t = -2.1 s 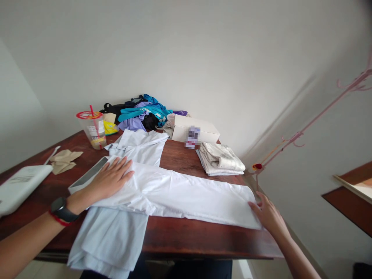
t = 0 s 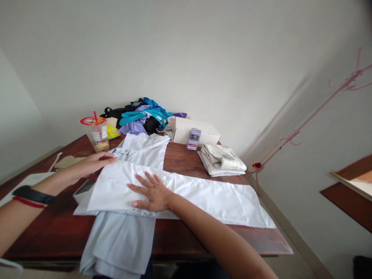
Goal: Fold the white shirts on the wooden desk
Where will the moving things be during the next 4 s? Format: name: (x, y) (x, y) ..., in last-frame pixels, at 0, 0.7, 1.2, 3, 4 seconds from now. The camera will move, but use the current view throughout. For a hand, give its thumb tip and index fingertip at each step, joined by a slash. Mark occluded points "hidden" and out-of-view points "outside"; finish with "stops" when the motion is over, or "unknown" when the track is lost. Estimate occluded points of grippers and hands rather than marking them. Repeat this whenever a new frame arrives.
white garment with grey-lined band: (171, 195) (173, 195) (172, 196) (165, 194) (149, 192)
left hand: (119, 160)/(116, 158) (132, 172)/(140, 163) (127, 177)/(131, 166) (163, 192)/(164, 176) (201, 241)/(201, 213)
right hand: (131, 207)/(128, 185) (128, 193)/(127, 181) (145, 187)/(147, 174) unknown

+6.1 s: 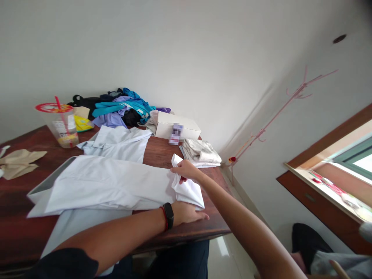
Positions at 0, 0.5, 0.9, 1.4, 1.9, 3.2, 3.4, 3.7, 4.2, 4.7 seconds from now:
white garment with grey-lined band: (122, 186) (121, 187) (119, 184) (125, 185) (131, 186) (128, 199) (125, 201) (127, 197) (129, 197) (132, 197)
left hand: (209, 214)/(199, 199) (210, 247)/(205, 215) (194, 190)/(199, 194) (180, 199)/(175, 174) (164, 202)/(160, 179) (154, 211)/(167, 198) (156, 216)/(164, 207) outside/(158, 253) (67, 225)/(78, 209) (118, 168)/(111, 161)
right hand: (171, 173)/(179, 174) (160, 185)/(167, 184) (179, 175)/(178, 175) (175, 186)/(173, 173) (197, 182)/(197, 178) (95, 182)/(101, 186) (80, 197)/(87, 205) (117, 169)/(118, 163) (130, 174)/(140, 174) (155, 168)/(156, 173)

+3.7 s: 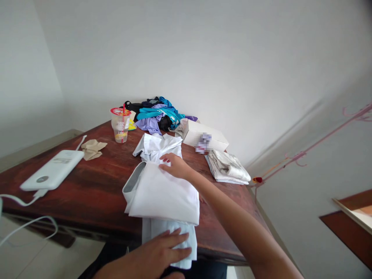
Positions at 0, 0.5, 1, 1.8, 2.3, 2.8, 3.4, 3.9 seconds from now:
white garment with grey-lined band: (164, 194) (167, 193) (167, 194) (169, 195) (169, 192) (172, 191) (169, 192) (165, 193)
left hand: outside/(197, 255) (132, 205)/(134, 194) (159, 166)/(151, 158) (162, 164)/(154, 163) (162, 157)/(160, 157) (177, 189)/(184, 175) (168, 199)/(174, 172) (164, 190)/(165, 170)
right hand: (159, 167)/(159, 161) (167, 173)/(173, 175) (189, 172)/(187, 178) (187, 171)/(186, 178) (189, 171)/(189, 176) (189, 173)/(188, 174) (167, 194)/(173, 171) (171, 191)/(177, 174)

